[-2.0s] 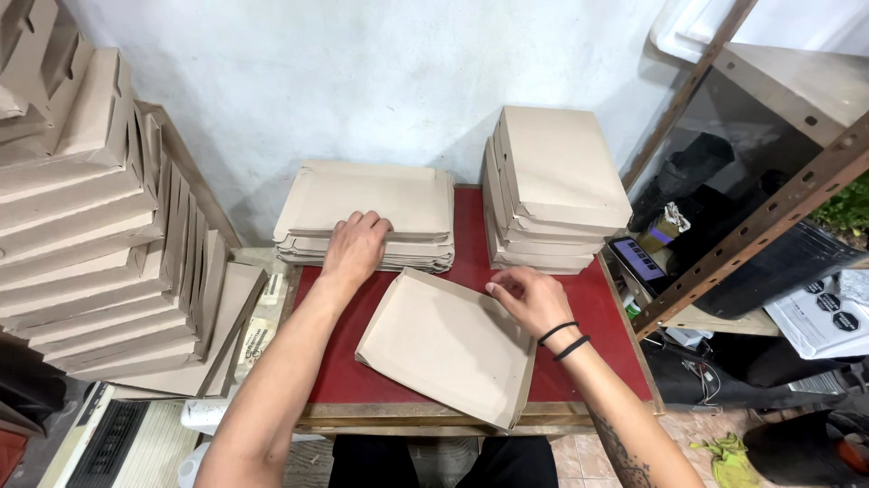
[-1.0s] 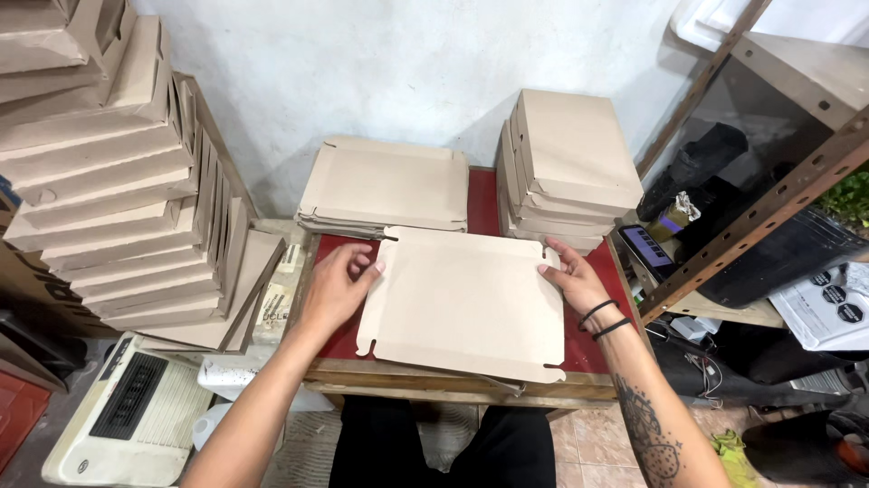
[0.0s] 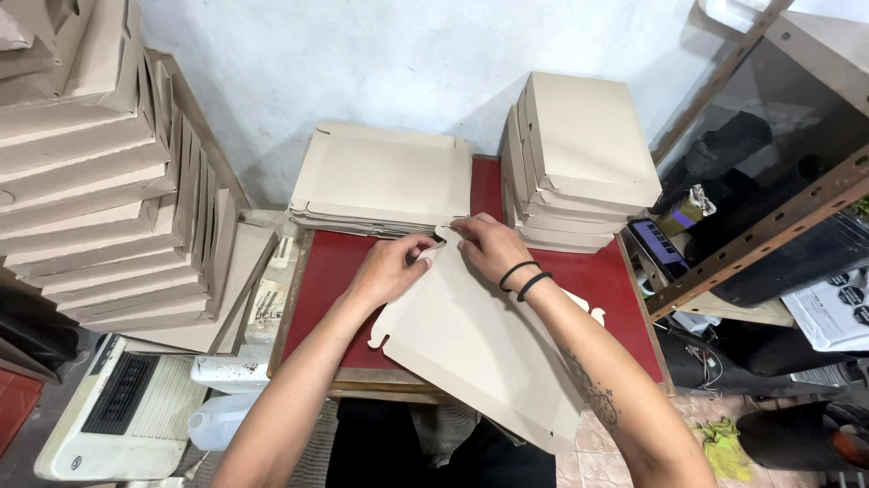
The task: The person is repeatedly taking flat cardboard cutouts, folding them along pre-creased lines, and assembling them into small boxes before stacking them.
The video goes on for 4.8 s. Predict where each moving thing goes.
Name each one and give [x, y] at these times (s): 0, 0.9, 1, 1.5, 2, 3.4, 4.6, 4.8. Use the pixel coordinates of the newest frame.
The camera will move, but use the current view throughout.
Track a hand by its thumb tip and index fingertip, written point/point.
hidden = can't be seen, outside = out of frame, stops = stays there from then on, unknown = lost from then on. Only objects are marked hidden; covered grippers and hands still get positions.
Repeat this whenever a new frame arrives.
cardboard box lid cutout: [482, 333] [476, 351] [477, 351] [472, 349] [433, 315] [440, 345] [439, 327] [452, 294]
left hand: [425, 262]/[432, 245] [443, 251]/[451, 250] [444, 250]/[450, 251] [441, 247]/[445, 239] [398, 247]/[397, 235] [444, 249]/[454, 243] [424, 234]/[430, 216] [366, 208]/[366, 198]
right hand: [464, 244]/[455, 226] [470, 245]/[466, 242] [469, 245]/[464, 242] [466, 245]/[463, 243] [519, 247]/[516, 244] [472, 236]/[469, 233] [490, 238]/[486, 233] [528, 237]/[524, 229]

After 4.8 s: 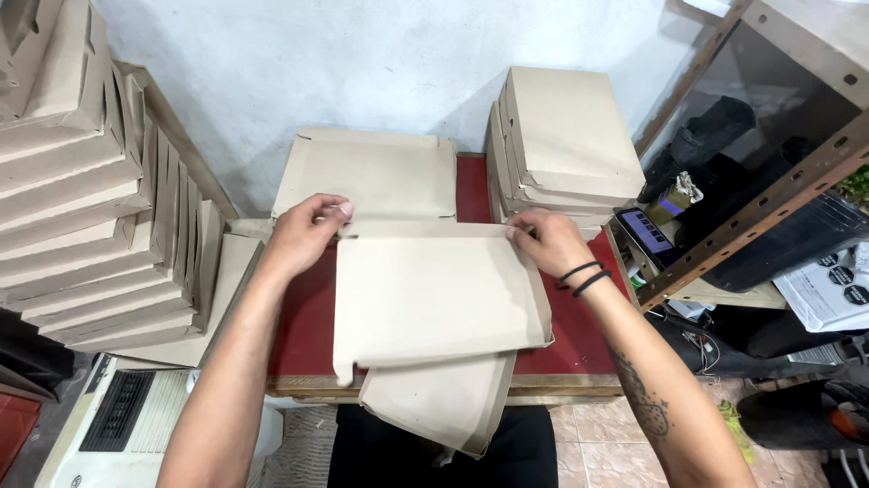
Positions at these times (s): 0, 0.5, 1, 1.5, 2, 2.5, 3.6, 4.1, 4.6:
cardboard box lid cutout: [440, 294] [451, 304] [455, 321] [458, 327] [458, 332] [459, 331] [433, 315] [429, 327] [432, 332]
left hand: [347, 212]/[346, 203] [376, 262]/[378, 241] [396, 265]/[405, 246] [404, 260]/[416, 253] [409, 255]/[419, 251] [415, 252]/[419, 253] [393, 254]/[396, 236] [404, 251]/[418, 235] [412, 244]/[423, 239]
right hand: [512, 233]/[509, 225] [521, 264]/[524, 250] [434, 234]/[427, 227] [436, 234]/[432, 233] [433, 241]/[431, 239] [437, 243]/[434, 244] [500, 252]/[501, 241] [435, 223]/[426, 217] [442, 224]/[438, 222]

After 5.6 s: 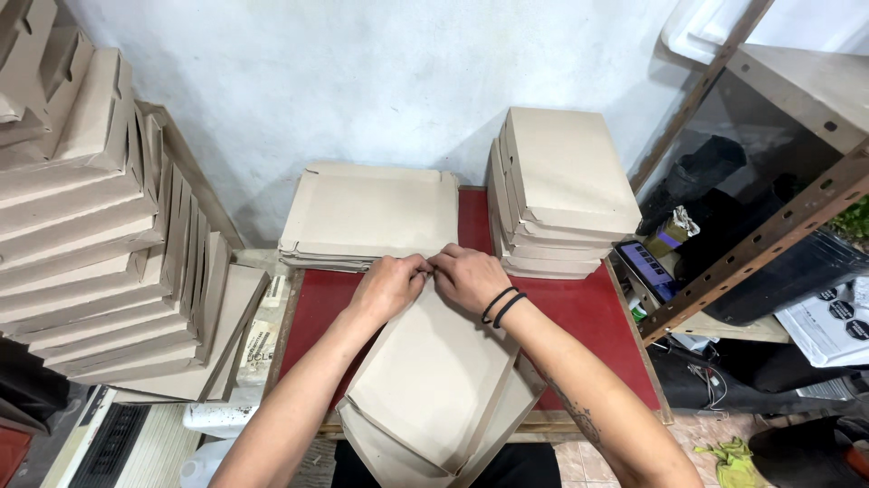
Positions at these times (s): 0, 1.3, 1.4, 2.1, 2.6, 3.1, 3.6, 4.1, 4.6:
folded cardboard box tray: [475, 441] [440, 423] [445, 423] [483, 399] [496, 379] [471, 417] hidden hidden hidden
cardboard box lid cutout: [432, 369] [501, 308] [509, 289] [554, 294] [523, 328] [500, 343] [508, 360] stops
left hand: [418, 277]/[426, 274] [339, 432]/[370, 391] [352, 463]/[374, 421] [432, 446]/[413, 394] [470, 467]/[440, 380] [466, 439]/[423, 396] [465, 451]/[441, 396] [469, 447]/[440, 399] [461, 439]/[438, 408]
right hand: [438, 273]/[436, 268] [579, 270]/[565, 250] [599, 270]/[585, 242] [626, 312]/[614, 290] [553, 340]/[530, 323] [508, 426]/[490, 387] [499, 455]/[494, 424] stops

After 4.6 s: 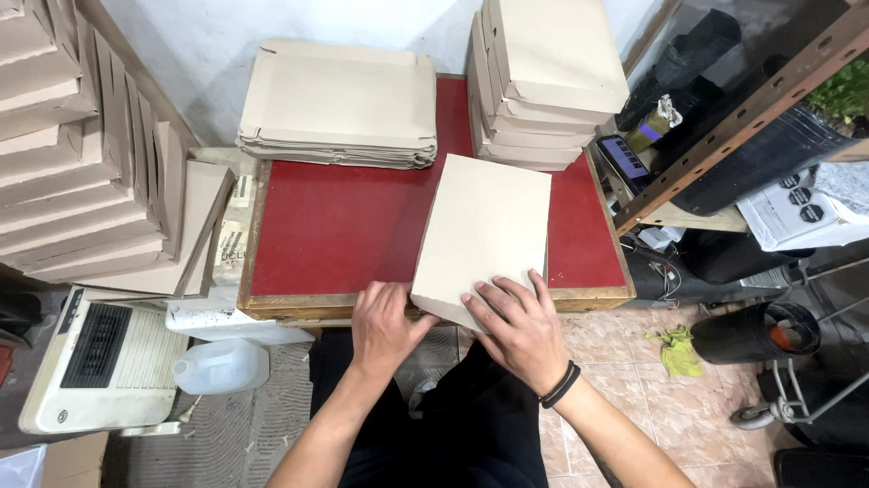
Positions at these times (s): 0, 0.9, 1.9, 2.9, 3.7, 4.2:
cardboard box lid cutout: [483, 240] [512, 236] [512, 245] [508, 240] [507, 240] [514, 238]
left hand: [435, 317]/[413, 290] [441, 304]/[433, 273] [439, 299]/[434, 293] [436, 300]/[440, 281] [514, 338]/[508, 338] [513, 328]/[509, 332]
right hand: [468, 324]/[462, 298] [535, 319]/[529, 303] [527, 336]/[526, 319] [515, 329]/[518, 315] [538, 340]/[522, 326] [543, 329]/[532, 326]

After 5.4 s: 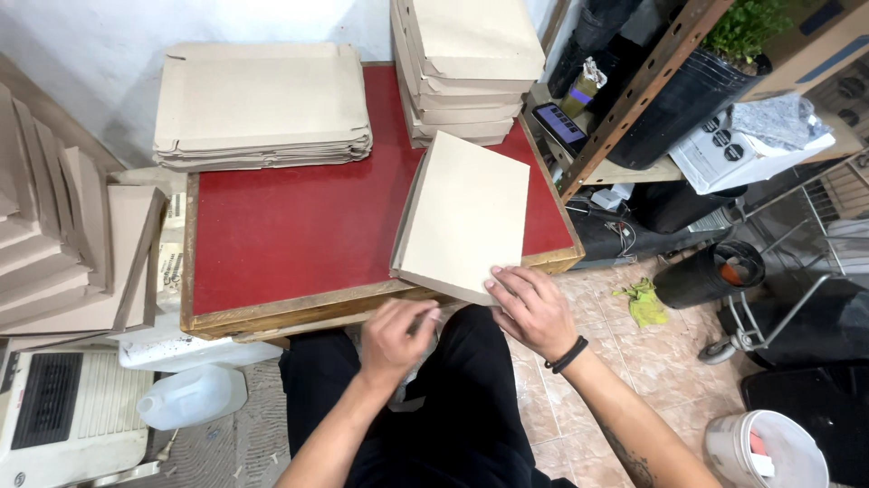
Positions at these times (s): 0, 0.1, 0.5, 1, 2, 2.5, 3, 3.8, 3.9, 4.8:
cardboard box lid cutout: [466, 214] [466, 219] [463, 218] [464, 221] [458, 225] [457, 225] [432, 213] [440, 220] [438, 220] [422, 233]
left hand: [436, 313]/[437, 305] [400, 291]/[393, 281] [406, 291]/[404, 288] [417, 298]/[417, 295] [419, 302]/[429, 275] [471, 312]/[463, 288] [383, 263]/[380, 238] [379, 284]/[384, 267] [382, 288]/[381, 271] [358, 298]/[351, 263]
right hand: [491, 301]/[486, 284] [479, 315]/[484, 285] [438, 292]/[425, 265] [431, 302]/[430, 274] [464, 299]/[472, 254] [492, 272]/[495, 258] [497, 230]/[484, 223] [401, 287]/[397, 255] [399, 294]/[395, 257] [485, 282]/[489, 244]

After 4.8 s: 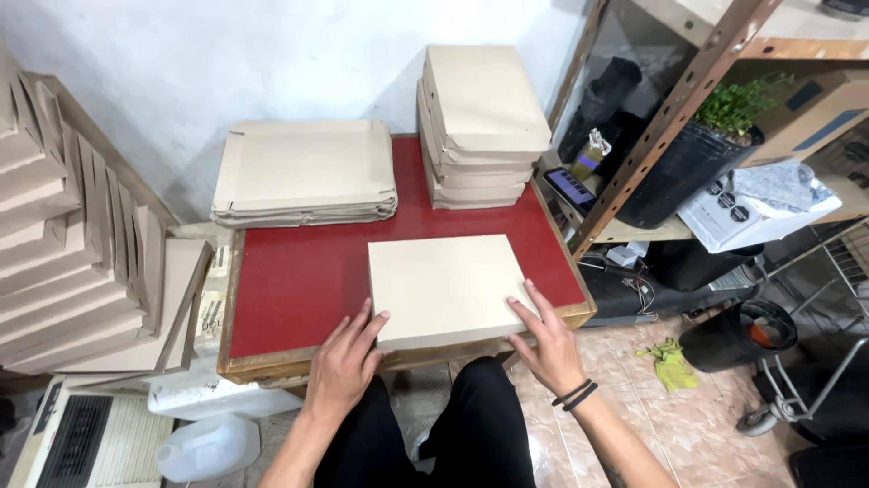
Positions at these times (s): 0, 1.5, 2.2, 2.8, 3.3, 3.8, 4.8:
cardboard box lid cutout: [448, 287] [493, 100] [492, 73] [488, 74] [482, 80] stops
flat cardboard cutout: [306, 167] [306, 167] [306, 167] [306, 167] [306, 167] [304, 164] [373, 283]
left hand: [386, 348]/[382, 314] [480, 156]/[438, 113] [472, 102]/[446, 86] [467, 130]/[445, 92] [347, 200]/[342, 178] [325, 207]/[335, 201] [395, 340]/[417, 323]
right hand: [508, 336]/[511, 299] [546, 164]/[537, 147] [522, 137]/[514, 111] [529, 148]/[542, 109] [486, 210]/[510, 168] [381, 210]/[372, 193] [447, 319]/[452, 308]

